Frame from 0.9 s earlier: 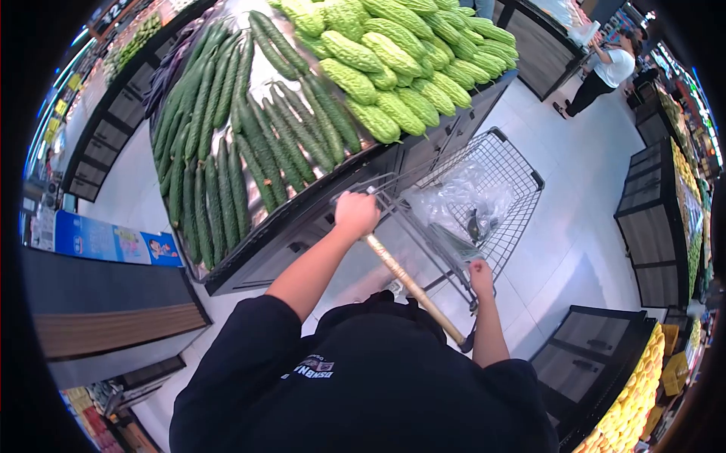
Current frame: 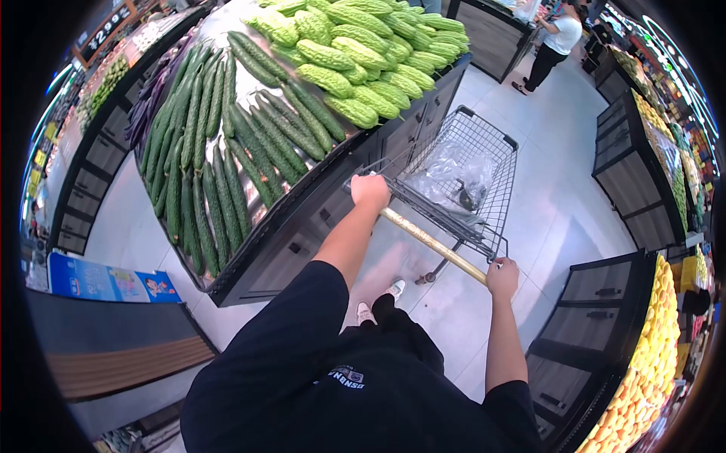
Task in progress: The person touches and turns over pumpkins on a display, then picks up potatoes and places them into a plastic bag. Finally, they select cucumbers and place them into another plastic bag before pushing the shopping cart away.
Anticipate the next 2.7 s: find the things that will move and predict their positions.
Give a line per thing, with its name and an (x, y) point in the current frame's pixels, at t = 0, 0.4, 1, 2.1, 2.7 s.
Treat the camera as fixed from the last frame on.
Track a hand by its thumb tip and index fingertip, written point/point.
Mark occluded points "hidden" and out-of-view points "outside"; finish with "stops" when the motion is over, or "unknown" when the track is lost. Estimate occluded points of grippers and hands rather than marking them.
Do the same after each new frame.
metal wire shopping cart: (451, 195) (469, 175) (495, 155) (496, 120) (502, 111)
left hand: (381, 191)/(379, 193) (398, 180)/(390, 182) (428, 162)/(416, 165) (468, 142)/(456, 148) (463, 120)/(456, 111)
right hand: (494, 265)/(496, 264) (510, 251)/(510, 251) (530, 223)/(530, 223) (544, 190)/(555, 188) (555, 179)/(556, 183)

